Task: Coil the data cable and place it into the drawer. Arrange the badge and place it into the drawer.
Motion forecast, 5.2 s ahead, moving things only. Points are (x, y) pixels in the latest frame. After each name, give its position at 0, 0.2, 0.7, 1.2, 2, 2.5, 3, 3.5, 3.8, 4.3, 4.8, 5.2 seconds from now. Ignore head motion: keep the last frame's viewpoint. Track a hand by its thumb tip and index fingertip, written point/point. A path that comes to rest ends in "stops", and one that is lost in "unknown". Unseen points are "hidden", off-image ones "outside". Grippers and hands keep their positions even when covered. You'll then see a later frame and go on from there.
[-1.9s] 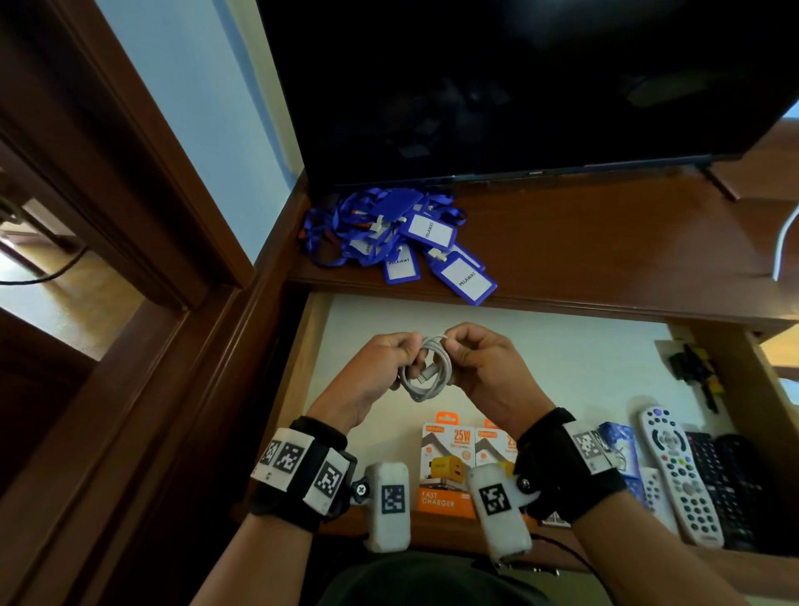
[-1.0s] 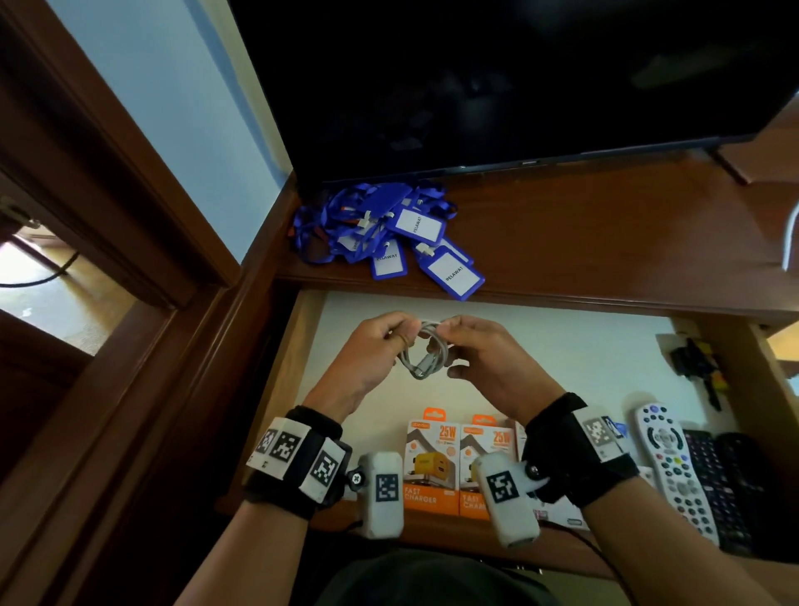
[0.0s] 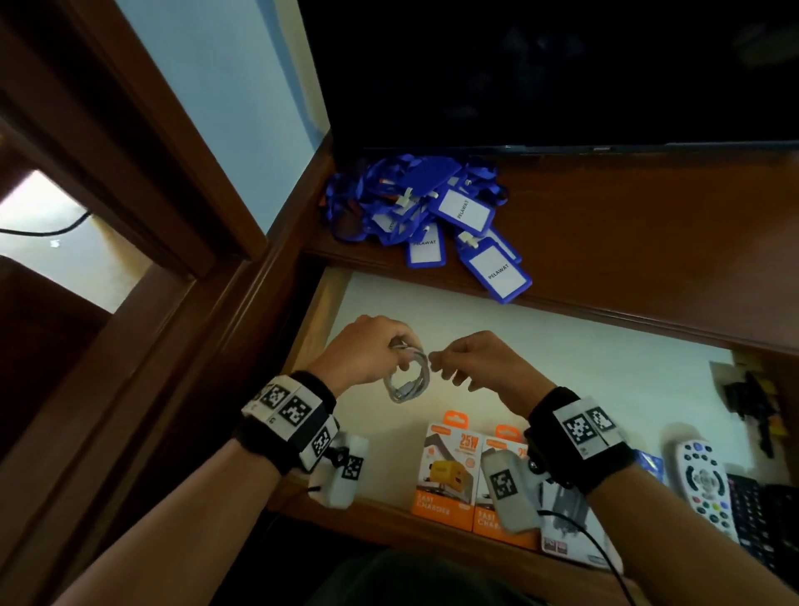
coiled white data cable: (407, 374) (360, 383) (323, 427) (325, 408) (325, 408) (325, 408) (325, 408) (325, 408) (325, 408) (325, 408) hidden hidden
blue badge with lanyard: (497, 270) (497, 270) (493, 268) (486, 253) (625, 242) (552, 274) (537, 279) (533, 266) (538, 269) (545, 274) stops
blue badge with lanyard: (431, 174) (431, 174) (431, 174) (431, 174) (431, 174) (446, 167) (431, 162) (437, 14) outside outside (510, 320) (480, 320)
left hand: (415, 353)/(422, 351) (376, 368)/(380, 370) (340, 396)/(340, 396) (363, 378)/(366, 364) (448, 254)/(450, 210) (449, 199)/(447, 173) (413, 162)/(404, 163) (403, 28)/(396, 42) outside outside (453, 292)/(467, 300) (433, 298)/(432, 330)
right hand: (430, 354)/(434, 372) (461, 313)/(462, 321) (479, 296)/(506, 264) (507, 275)/(508, 276) (626, 252)/(613, 244) (556, 278)/(544, 255) (534, 296)/(547, 266) (527, 257)/(542, 227) (493, 194)/(526, 148) (439, 237)/(429, 261) (537, 307)/(533, 302) (496, 334)/(514, 335)

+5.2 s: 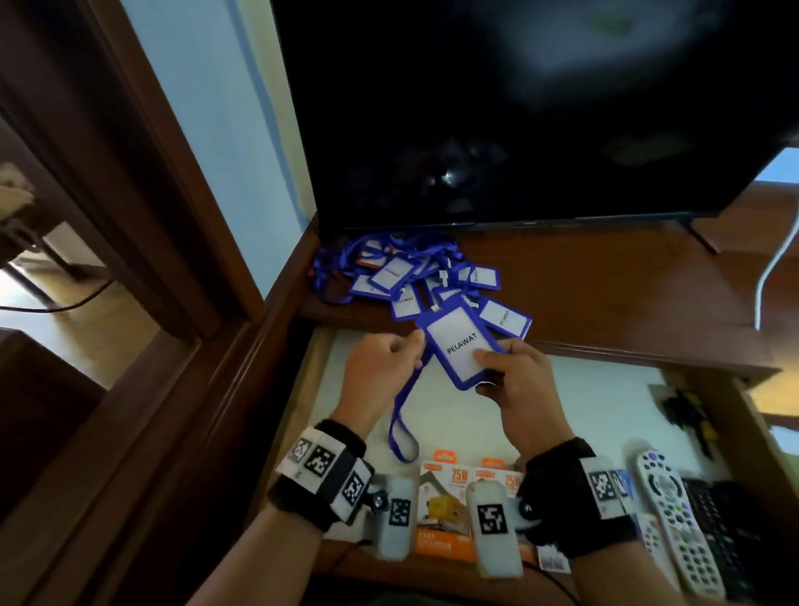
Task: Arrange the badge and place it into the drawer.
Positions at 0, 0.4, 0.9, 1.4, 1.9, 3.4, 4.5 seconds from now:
blue badge with lanyard: (461, 342) (426, 383) (439, 409) (444, 381) (445, 397) (459, 450) (462, 406)
left hand: (422, 331)/(423, 358) (408, 360)/(409, 357) (424, 380)/(431, 366) (423, 362)/(418, 356) (413, 379)/(422, 367) (424, 425)/(433, 421) (434, 390)/(437, 382)
right hand: (474, 354)/(487, 352) (451, 369)/(449, 371) (462, 350)/(426, 364) (446, 377)/(442, 374) (447, 392)/(449, 393) (451, 404)/(465, 405) (456, 384)/(464, 397)

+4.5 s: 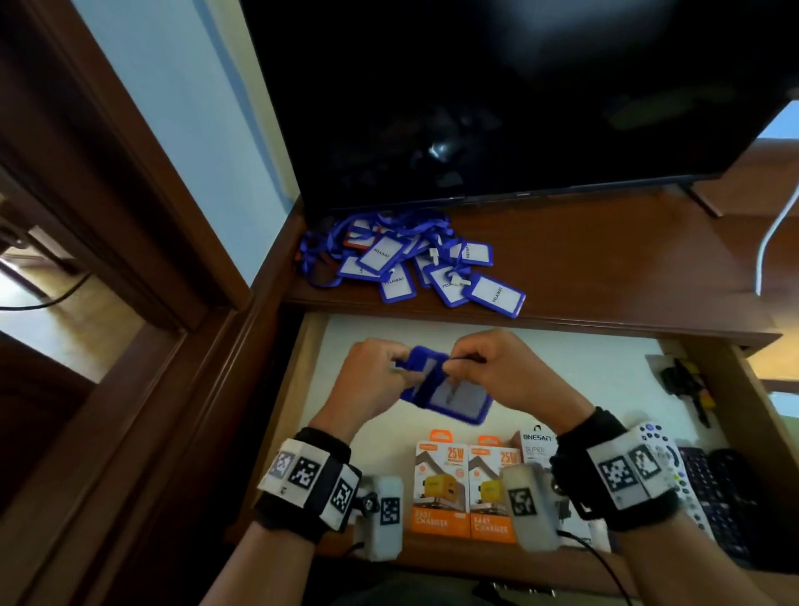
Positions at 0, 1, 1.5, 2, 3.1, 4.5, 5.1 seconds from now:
blue badge with lanyard: (449, 387) (404, 338) (338, 443) (351, 488) stops
blue badge with lanyard: (381, 255) (381, 255) (381, 255) (381, 255) (390, 274) (516, 131) (711, 134)
left hand: (422, 372)/(424, 364) (377, 355)/(387, 339) (344, 412)/(345, 406) (353, 453)/(349, 448) (377, 399)/(379, 389) (390, 312)/(392, 270) (415, 290)/(402, 265)
right hand: (443, 365)/(452, 378) (416, 371)/(408, 387) (421, 333)/(415, 337) (365, 289)/(381, 251) (407, 277)/(401, 272) (515, 161)/(515, 141) (696, 173)/(716, 156)

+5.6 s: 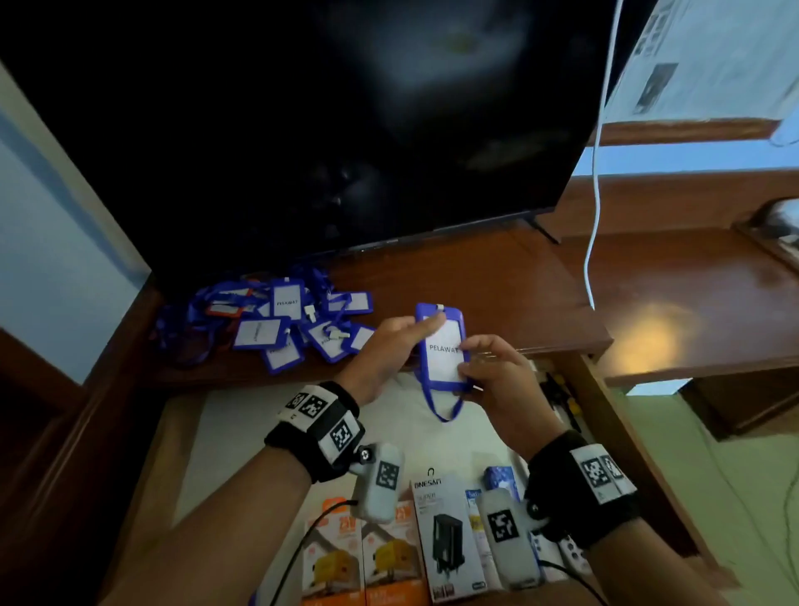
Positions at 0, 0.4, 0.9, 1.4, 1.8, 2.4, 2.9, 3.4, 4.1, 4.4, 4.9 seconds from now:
blue badge with lanyard: (442, 347) (429, 403) (316, 386) (288, 439) (285, 457) (257, 414) (267, 476) (268, 521) (246, 441) (280, 533) (311, 489)
left hand: (441, 315)/(449, 330) (433, 394)/(427, 362) (319, 376)/(285, 343) (264, 426)/(266, 397) (266, 452)/(263, 427) (243, 432)/(244, 423) (261, 461)/(261, 452) (251, 502)/(256, 486) (231, 447)/(235, 432) (276, 501)/(275, 498) (286, 476)/(295, 462)
right hand: (461, 371)/(463, 349) (453, 348)/(441, 349) (334, 397)/(334, 404) (320, 430)/(316, 439) (322, 426)/(322, 446) (318, 438)/(311, 468) (272, 436)/(274, 444) (296, 446)/(301, 465) (261, 489)/(256, 513) (267, 489)/(278, 507) (298, 458)/(310, 470)

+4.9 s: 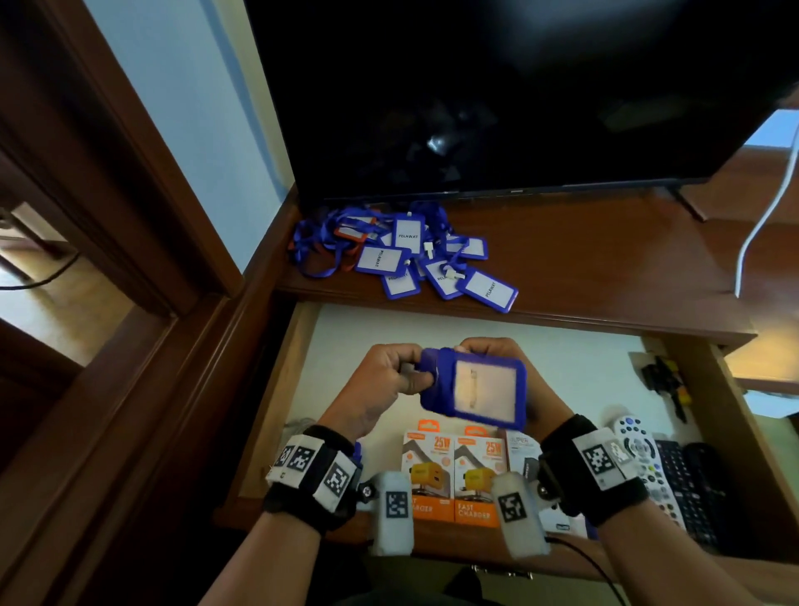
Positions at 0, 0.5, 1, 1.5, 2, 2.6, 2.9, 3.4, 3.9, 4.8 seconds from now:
blue badge with lanyard: (474, 387) (489, 330) (387, 422) (377, 479) (381, 486) (379, 474) stops
blue badge with lanyard: (381, 260) (381, 260) (381, 260) (381, 260) (374, 260) (384, 208) (418, 139) (706, 23) (614, 215) (485, 386)
left hand: (427, 379)/(439, 368) (452, 349)/(460, 337) (369, 403)/(368, 400) (374, 438)/(368, 437) (375, 453)/(388, 434) (374, 294)/(365, 269) (420, 263)/(397, 216) (412, 297)/(400, 265) (450, 264)/(443, 260) (496, 357)/(502, 351)
right hand: (445, 364)/(456, 377) (468, 344)/(466, 356) (469, 339)/(466, 352) (405, 277)/(403, 275) (384, 281)/(387, 252) (406, 218)/(405, 228) (438, 153)/(431, 158) (690, 78)/(678, 73) (627, 237)/(621, 220) (537, 367)/(551, 371)

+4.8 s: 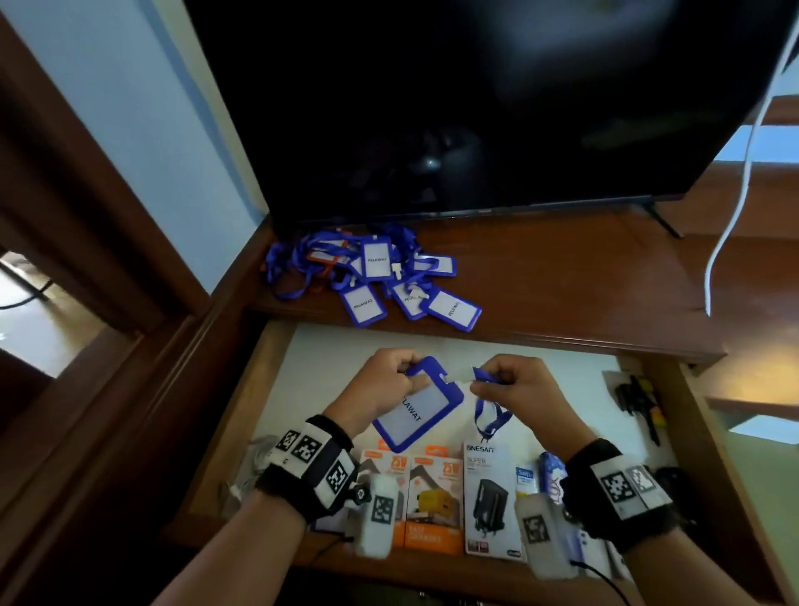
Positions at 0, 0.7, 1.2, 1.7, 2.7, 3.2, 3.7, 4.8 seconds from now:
blue badge with lanyard: (417, 404) (387, 394) (365, 408) (377, 347) (378, 314) (421, 313) (359, 294) (388, 313)
left hand: (430, 375)/(436, 369) (386, 366)/(397, 301) (343, 394)/(340, 386) (337, 349)/(341, 337) (338, 327)/(345, 315) (373, 318)/(383, 303) (332, 303)/(334, 289) (350, 328)/(362, 311)
right hand: (472, 385)/(482, 389) (387, 375)/(380, 380) (363, 386)/(379, 406) (437, 388)/(427, 397) (468, 427)/(469, 437) (369, 368)/(379, 333) (347, 366)/(344, 379) (374, 341)/(373, 369)

